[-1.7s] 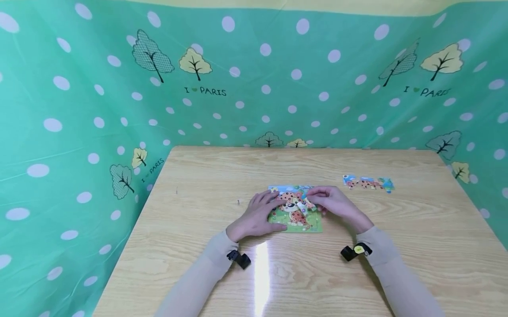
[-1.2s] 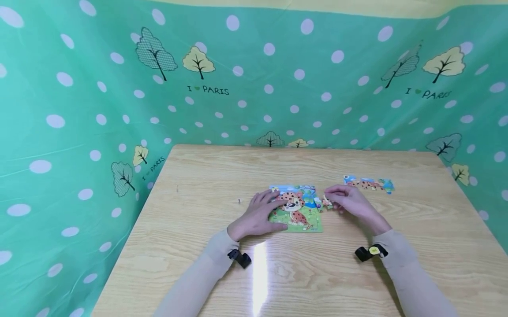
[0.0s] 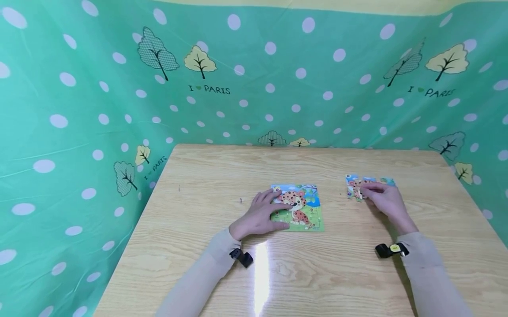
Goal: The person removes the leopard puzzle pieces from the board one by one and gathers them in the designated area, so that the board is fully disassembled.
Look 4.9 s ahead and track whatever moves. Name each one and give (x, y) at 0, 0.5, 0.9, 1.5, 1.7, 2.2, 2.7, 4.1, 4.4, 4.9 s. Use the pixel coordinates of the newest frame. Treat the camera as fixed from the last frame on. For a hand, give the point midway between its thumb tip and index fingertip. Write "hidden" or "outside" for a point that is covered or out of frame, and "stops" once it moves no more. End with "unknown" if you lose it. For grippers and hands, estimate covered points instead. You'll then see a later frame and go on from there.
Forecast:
right hand: (360, 188) (358, 189) (357, 189) (355, 183) (347, 183) (323, 190) (300, 197) stops

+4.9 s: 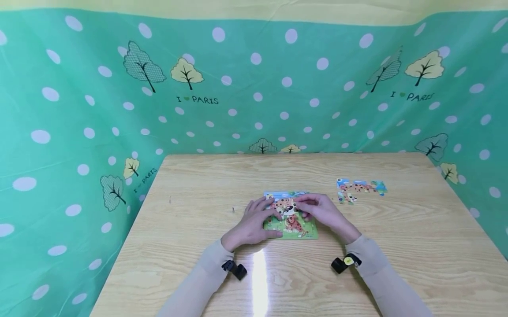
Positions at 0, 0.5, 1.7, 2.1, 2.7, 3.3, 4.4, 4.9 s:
puzzle piece with leopard nose and mouth: (289, 210) (296, 208) (342, 197) (358, 196) (369, 197) (362, 198) hidden (362, 201)
right hand: (293, 205) (304, 203) (347, 191) (364, 189) (377, 192) (371, 195) (347, 193) (312, 200)

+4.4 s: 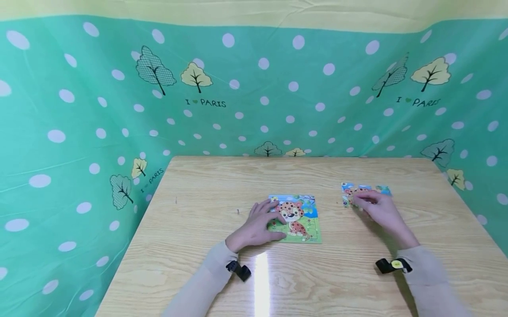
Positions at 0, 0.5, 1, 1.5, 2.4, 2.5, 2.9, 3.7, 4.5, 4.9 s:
right hand: (352, 197) (317, 204) (298, 212) (302, 217) (306, 218) (306, 218) (307, 220) (309, 218) stops

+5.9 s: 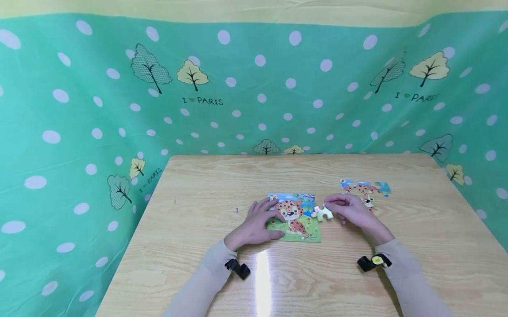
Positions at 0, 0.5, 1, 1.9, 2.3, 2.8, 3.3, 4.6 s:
blue and green puzzle edge piece: (322, 213) (359, 201) (379, 198) (391, 201) (388, 204) (391, 206) (388, 205) (387, 205)
right hand: (324, 205) (359, 191) (383, 191) (395, 194) (393, 197) (395, 198) (396, 198) (336, 202)

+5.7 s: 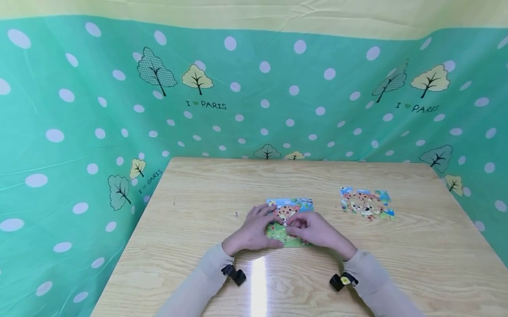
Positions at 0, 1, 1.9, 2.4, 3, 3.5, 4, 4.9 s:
green grass puzzle corner piece: (276, 232) (276, 232) (276, 232) (276, 232) (277, 232) (277, 230) (280, 232) (287, 232)

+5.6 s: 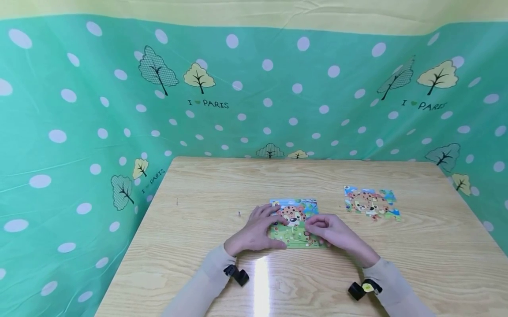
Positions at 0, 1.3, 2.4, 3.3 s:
green grass puzzle corner piece: (299, 234) (323, 232) (343, 231) (354, 228)
right hand: (303, 229) (327, 225) (345, 229) (358, 224)

